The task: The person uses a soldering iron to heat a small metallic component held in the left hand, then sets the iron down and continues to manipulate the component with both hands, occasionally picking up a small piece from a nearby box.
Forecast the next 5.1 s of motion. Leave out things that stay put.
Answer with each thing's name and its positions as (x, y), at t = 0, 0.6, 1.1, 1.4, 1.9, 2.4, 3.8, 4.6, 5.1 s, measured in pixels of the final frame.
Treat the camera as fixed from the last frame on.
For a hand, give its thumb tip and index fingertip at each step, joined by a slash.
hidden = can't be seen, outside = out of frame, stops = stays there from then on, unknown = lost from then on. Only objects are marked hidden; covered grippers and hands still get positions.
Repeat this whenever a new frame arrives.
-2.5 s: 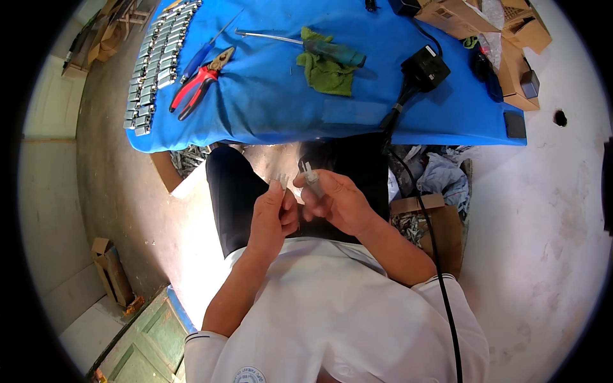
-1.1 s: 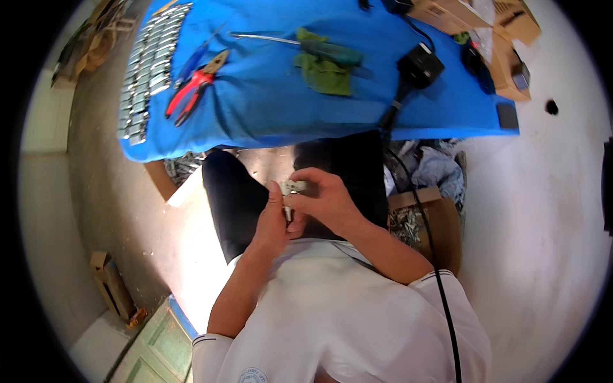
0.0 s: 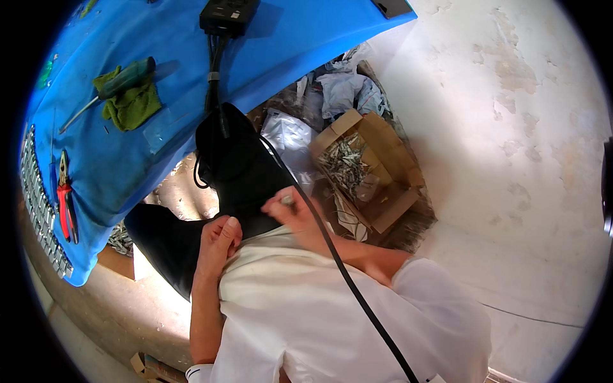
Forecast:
small metal component with two prongs: (286, 200) (228, 213) (220, 225) (225, 230) (227, 249) (228, 265) (202, 257) (196, 255) (197, 254)
left hand: (234, 218)/(238, 238) (235, 229)/(242, 239) (226, 235)/(240, 251) (234, 239)/(243, 254) (236, 249)/(248, 263) (213, 261)/(245, 263) (183, 246)/(213, 271) (177, 243)/(207, 269) (178, 242)/(206, 270)
right hand: (275, 203)/(276, 203) (224, 214)/(220, 226) (219, 215)/(215, 220) (224, 218)/(217, 219) (228, 234)/(227, 234) (226, 242)/(227, 247) (198, 243)/(198, 245) (195, 245)/(196, 244) (206, 254)/(196, 244)

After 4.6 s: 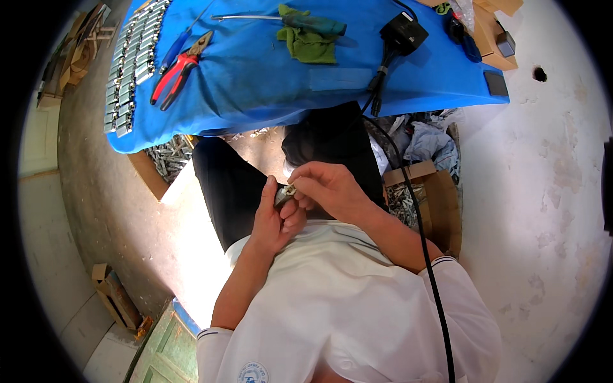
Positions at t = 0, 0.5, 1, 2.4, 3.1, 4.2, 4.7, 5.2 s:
small metal component with two prongs: (284, 194) (284, 194) (287, 194) (275, 189) (271, 189) (271, 190) (268, 182) (272, 179)
left hand: (267, 177)/(282, 213) (269, 176)/(280, 214) (274, 176)/(283, 213) (265, 172)/(272, 207) (266, 173)/(276, 204) (279, 179)/(287, 205) (277, 178)/(287, 197) (256, 176)/(283, 189)
right hand: (297, 182)/(293, 184) (298, 198)/(293, 184) (306, 190)/(298, 186) (290, 189)/(281, 183) (281, 192)/(277, 187) (282, 198)/(270, 181) (276, 194)/(273, 178) (276, 186)/(275, 178)

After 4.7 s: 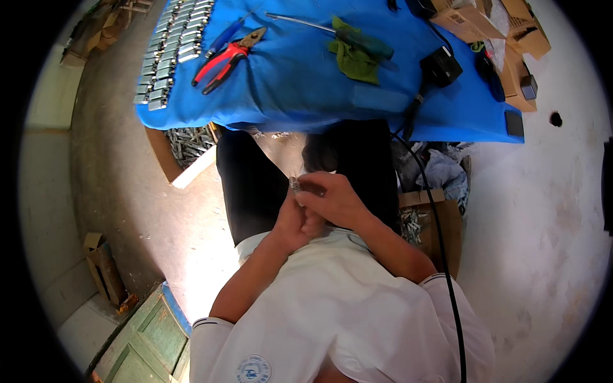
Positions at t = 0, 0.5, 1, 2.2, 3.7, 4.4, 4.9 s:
small metal component with two prongs: (294, 185) (299, 182) (293, 184) (285, 182) (303, 189) (315, 209) (325, 210)
left hand: (302, 182)/(310, 202) (283, 177)/(308, 193) (282, 177)/(296, 207) (272, 171)/(284, 205) (287, 177)/(295, 211) (323, 219)/(314, 227) (334, 219)/(325, 222)
right hand: (301, 197)/(300, 181) (303, 190)/(301, 181) (300, 182)/(293, 176) (296, 163)/(288, 166) (316, 175)/(310, 173) (330, 206)/(328, 197) (337, 203)/(335, 198)

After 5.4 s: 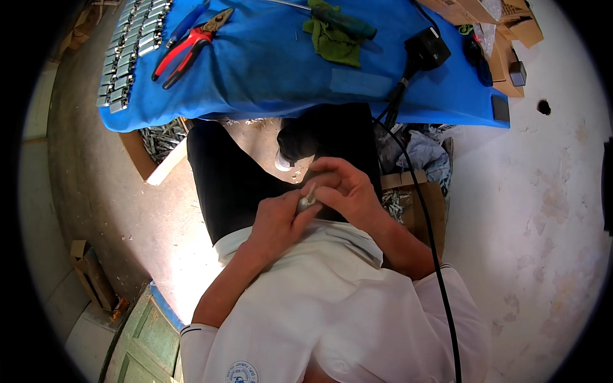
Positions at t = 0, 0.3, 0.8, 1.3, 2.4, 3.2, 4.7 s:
small metal component with two prongs: (306, 200) (310, 199) (310, 206) (316, 212) (312, 214) (306, 204) (312, 218)
left hand: (318, 208)/(308, 201) (318, 205)/(307, 203) (316, 214)/(306, 210) (324, 221)/(308, 216) (320, 221)/(305, 216) (317, 211)/(312, 213) (313, 220)/(311, 208)
right hand: (320, 189)/(313, 185) (316, 187)/(312, 189) (316, 194)/(309, 199) (320, 197)/(316, 206) (329, 216)/(323, 204) (320, 208)/(315, 199) (309, 219)/(306, 207)

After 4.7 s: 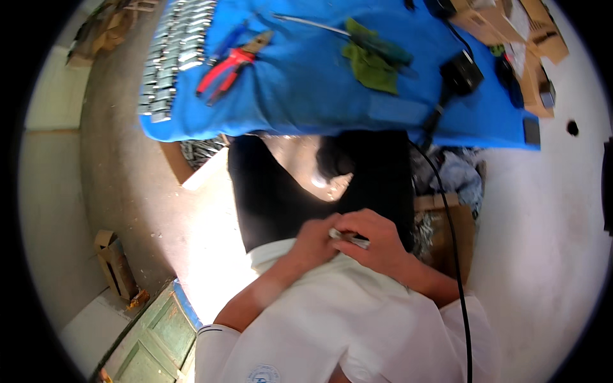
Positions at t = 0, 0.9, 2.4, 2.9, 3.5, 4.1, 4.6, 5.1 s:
small metal component with two prongs: (345, 237) (331, 220) (330, 207) (334, 209) (340, 198) (334, 215) (333, 215) (334, 221)
left hand: (346, 239)/(345, 227) (345, 226)/(342, 215) (316, 201)/(328, 221) (322, 205)/(334, 218) (327, 203)/(333, 217) (323, 201)/(327, 234) (322, 201)/(326, 233) (323, 204)/(326, 239)
right hand: (342, 239)/(341, 227) (340, 218)/(335, 210) (340, 205)/(335, 196) (344, 207)/(342, 199) (339, 204)/(337, 202) (347, 198)/(345, 216) (341, 203)/(347, 211) (343, 203)/(353, 221)

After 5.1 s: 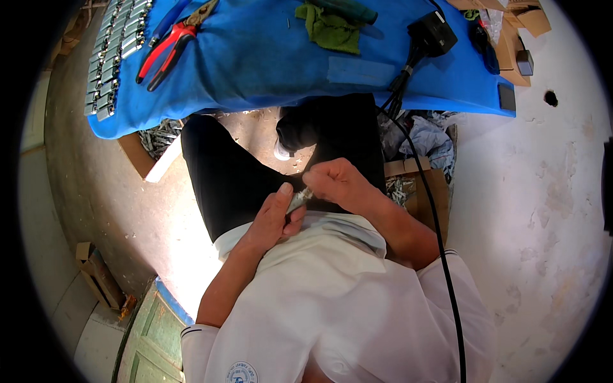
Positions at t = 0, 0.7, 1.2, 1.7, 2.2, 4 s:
left hand: (285, 181)/(292, 219) (283, 180)/(293, 219) (289, 183)/(295, 219) (296, 188)/(298, 220) (300, 194)/(300, 226) (318, 200)/(310, 201)
right hand: (306, 178)/(320, 197) (311, 175)/(323, 196) (312, 172)/(325, 192) (313, 172)/(325, 191) (313, 176)/(325, 195) (321, 196)/(317, 192)

